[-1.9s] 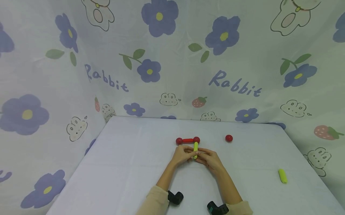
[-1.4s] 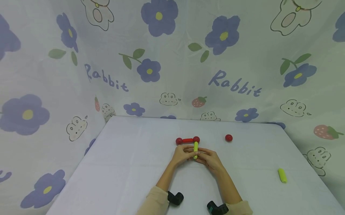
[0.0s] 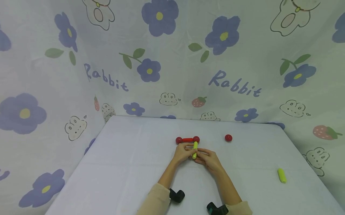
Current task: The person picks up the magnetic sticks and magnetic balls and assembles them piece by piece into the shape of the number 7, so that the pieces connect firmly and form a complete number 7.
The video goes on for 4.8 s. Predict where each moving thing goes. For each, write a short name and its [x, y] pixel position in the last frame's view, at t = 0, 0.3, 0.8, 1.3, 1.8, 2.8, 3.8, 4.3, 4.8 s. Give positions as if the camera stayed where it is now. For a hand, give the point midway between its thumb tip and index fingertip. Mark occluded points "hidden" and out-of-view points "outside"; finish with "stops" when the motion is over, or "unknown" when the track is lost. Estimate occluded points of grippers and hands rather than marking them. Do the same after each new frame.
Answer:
yellow magnetic stick: [281, 175] [281, 175] [281, 175] [281, 175] [281, 175] [281, 175] [281, 175] [281, 174] [270, 175]
right hand: [194, 153] [195, 153] [210, 155] [230, 159] [248, 163] [286, 172] [283, 178] [283, 177] [271, 175]

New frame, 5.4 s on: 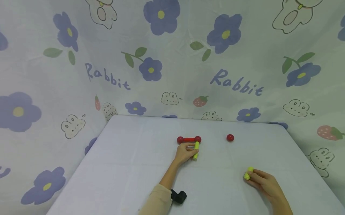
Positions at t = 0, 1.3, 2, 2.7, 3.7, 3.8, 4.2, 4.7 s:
yellow magnetic stick: [249, 173] [211, 167] [203, 164] [196, 164] [192, 165] [192, 165] [192, 166] [200, 166]
right hand: [249, 174] [210, 166] [201, 163] [194, 163] [189, 164] [189, 164] [190, 164] [197, 164]

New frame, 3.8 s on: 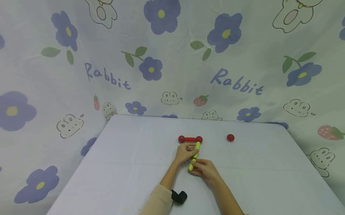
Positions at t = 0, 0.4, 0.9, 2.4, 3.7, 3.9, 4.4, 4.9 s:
yellow magnetic stick: [192, 165] [192, 165] [200, 165] [212, 161] [208, 168] stops
right hand: [189, 163] [190, 163] [197, 163] [209, 162] [207, 169] [207, 168] [214, 160] [211, 163]

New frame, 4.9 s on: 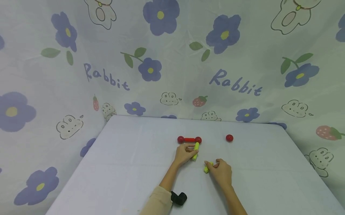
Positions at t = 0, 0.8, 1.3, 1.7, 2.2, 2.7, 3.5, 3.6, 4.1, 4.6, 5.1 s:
yellow magnetic stick: [208, 168] [204, 168] [194, 168] [193, 166] [192, 165] [192, 164] [193, 160] [193, 160] [193, 160] [194, 158] [194, 157]
right hand: [210, 164] [202, 165] [193, 166] [190, 164] [190, 163] [189, 163] [191, 160] [191, 159] [191, 161] [191, 159] [191, 162]

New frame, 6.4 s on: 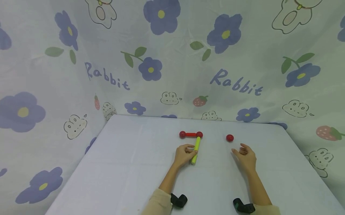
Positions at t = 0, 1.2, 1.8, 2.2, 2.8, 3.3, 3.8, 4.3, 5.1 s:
red magnetic ball: [230, 138] [230, 138] [228, 141] [222, 146] [213, 158] [206, 164] [198, 168] [192, 167] [194, 168]
right hand: [236, 148] [229, 137] [226, 141] [221, 146] [210, 158] [202, 166] [194, 170] [191, 168] [190, 167]

